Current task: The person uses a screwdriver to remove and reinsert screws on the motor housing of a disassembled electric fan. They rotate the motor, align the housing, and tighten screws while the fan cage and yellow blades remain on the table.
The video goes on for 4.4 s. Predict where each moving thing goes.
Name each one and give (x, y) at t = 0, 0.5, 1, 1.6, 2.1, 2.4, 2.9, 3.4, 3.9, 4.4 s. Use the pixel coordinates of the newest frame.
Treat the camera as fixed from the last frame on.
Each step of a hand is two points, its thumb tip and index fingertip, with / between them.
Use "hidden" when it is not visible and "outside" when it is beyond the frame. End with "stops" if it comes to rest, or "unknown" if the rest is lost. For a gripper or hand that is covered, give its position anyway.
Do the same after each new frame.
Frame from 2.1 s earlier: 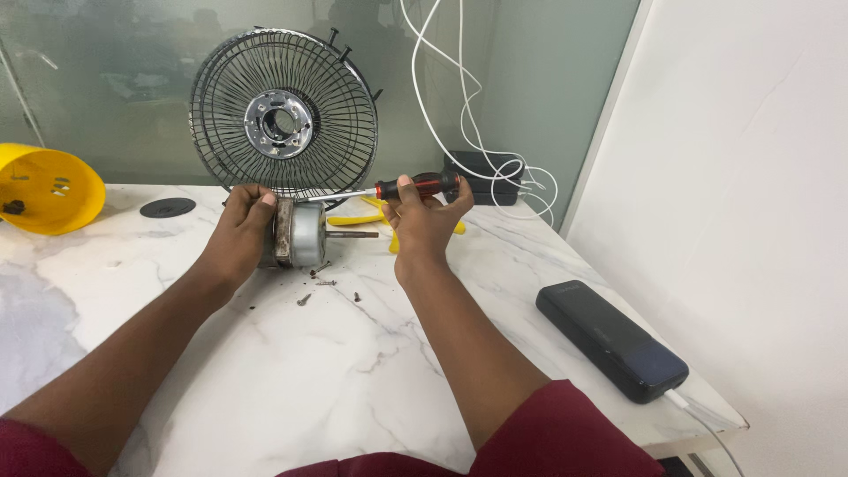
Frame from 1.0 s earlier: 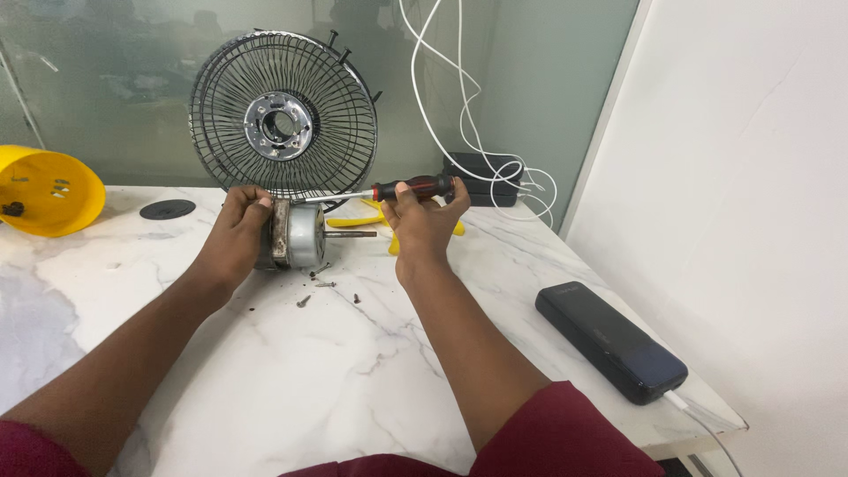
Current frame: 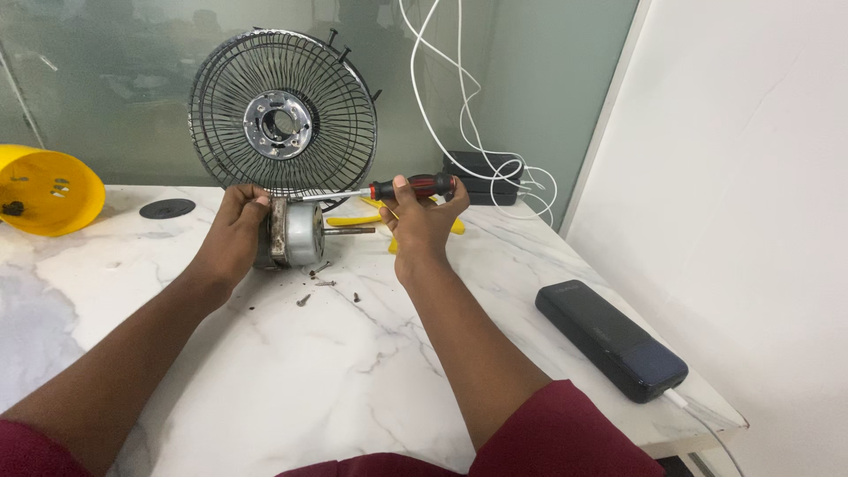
red and black screwdriver: (383, 189) (384, 187) (386, 189) (383, 193) (373, 181) (368, 179) (365, 179) stops
right hand: (399, 185)/(447, 181) (403, 183)/(455, 177) (409, 183)/(453, 185) (428, 184)/(452, 185) (421, 169)/(445, 154) (416, 162)/(440, 145) (414, 166)/(440, 152) (417, 165)/(440, 149) stops

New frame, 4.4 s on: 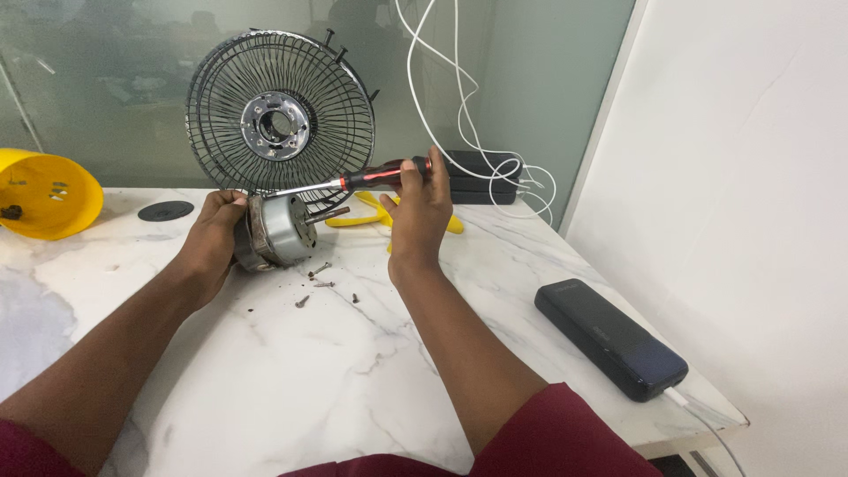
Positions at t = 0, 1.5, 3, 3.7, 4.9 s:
right hand: (406, 165)/(430, 148) (405, 165)/(431, 156) (411, 177)/(433, 168) stops

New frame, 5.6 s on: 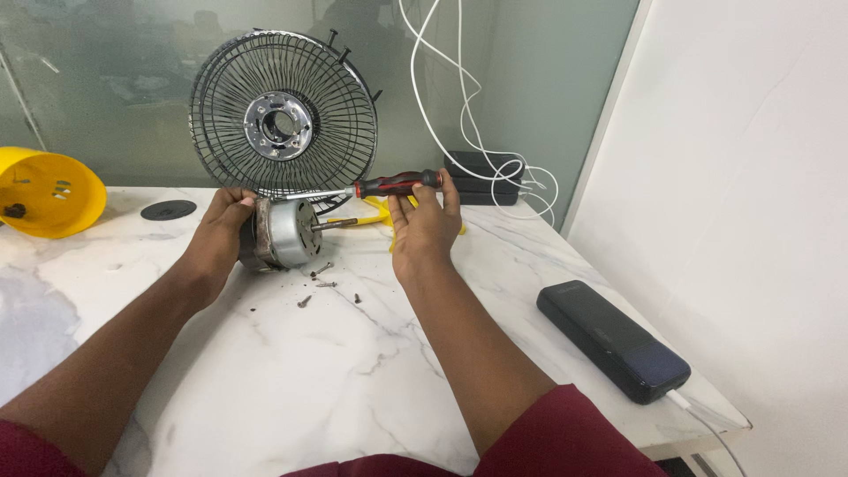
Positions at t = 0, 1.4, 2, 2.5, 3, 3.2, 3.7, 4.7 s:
red and black screwdriver: (367, 188) (368, 185) (386, 187) (410, 259) (380, 263) hidden hidden hidden
left hand: (242, 202)/(256, 207) (245, 195)/(257, 201) (248, 192)/(262, 203) (264, 188)/(275, 201) (269, 191)/(270, 197) (264, 195)/(270, 202) (277, 198)/(283, 200) (282, 201)/(293, 198)
right hand: (417, 179)/(441, 166) (414, 176)/(441, 169) (434, 178)/(458, 169) (400, 199)/(418, 183) (372, 209)/(370, 199) (322, 200)/(324, 184) (308, 209)/(312, 205) (317, 209)/(323, 206)

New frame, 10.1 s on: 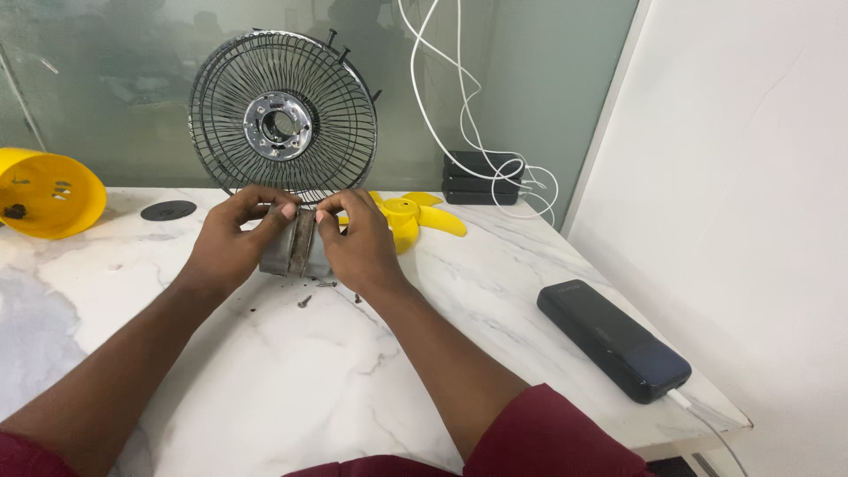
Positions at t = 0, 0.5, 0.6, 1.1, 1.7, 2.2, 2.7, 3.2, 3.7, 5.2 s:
left hand: (293, 210)/(294, 206) (292, 213)/(291, 207) (291, 207)/(279, 191) (281, 200)/(288, 197) (294, 210)/(294, 207) (290, 208)/(291, 208) (283, 196)/(286, 194) (282, 192)/(293, 203) (268, 185)/(275, 198) (294, 194)/(283, 172)
right hand: (318, 216)/(323, 210) (319, 216)/(324, 212) (320, 217)/(324, 213) (320, 216)/(323, 212) (320, 216)/(325, 211) (320, 216)/(323, 212) (320, 215)/(323, 211) (318, 214)/(323, 210) (311, 215)/(319, 210) (351, 200)/(334, 203)

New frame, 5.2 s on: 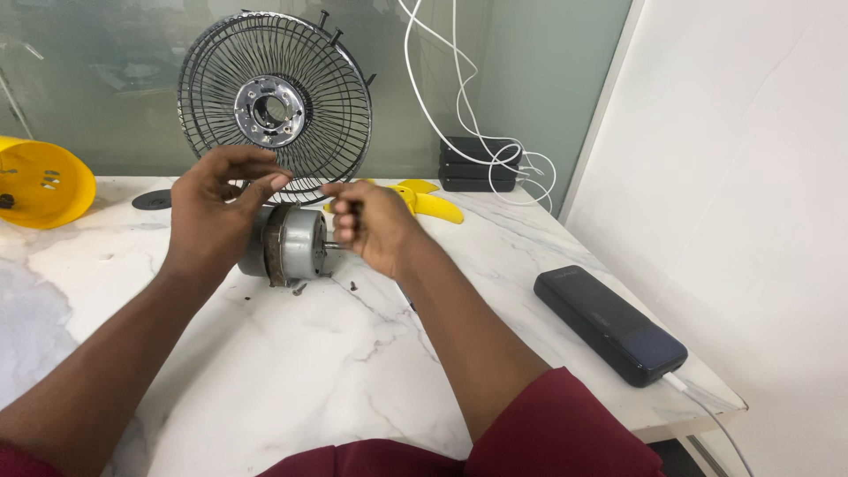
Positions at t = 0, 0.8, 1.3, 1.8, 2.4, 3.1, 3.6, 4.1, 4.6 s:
silver fan motor: (284, 244) (290, 236) (283, 232) (245, 226) (250, 224) (256, 226) (261, 228) (264, 237) (266, 237)
left hand: (284, 180)/(273, 158) (328, 269)/(323, 202) (296, 229)/(283, 200) (218, 190)/(223, 183) (222, 191)/(238, 180) (232, 192)/(246, 184) (235, 195)/(258, 179) (238, 193)/(264, 188) (245, 192)/(262, 193)
right hand: (344, 187)/(326, 190) (348, 225)/(352, 226) (357, 196)/(347, 211) (296, 246)/(299, 245) (328, 250)/(340, 242) (356, 234)/(350, 231) (347, 230)/(340, 215) (305, 197)/(307, 171) (302, 199)/(280, 165)

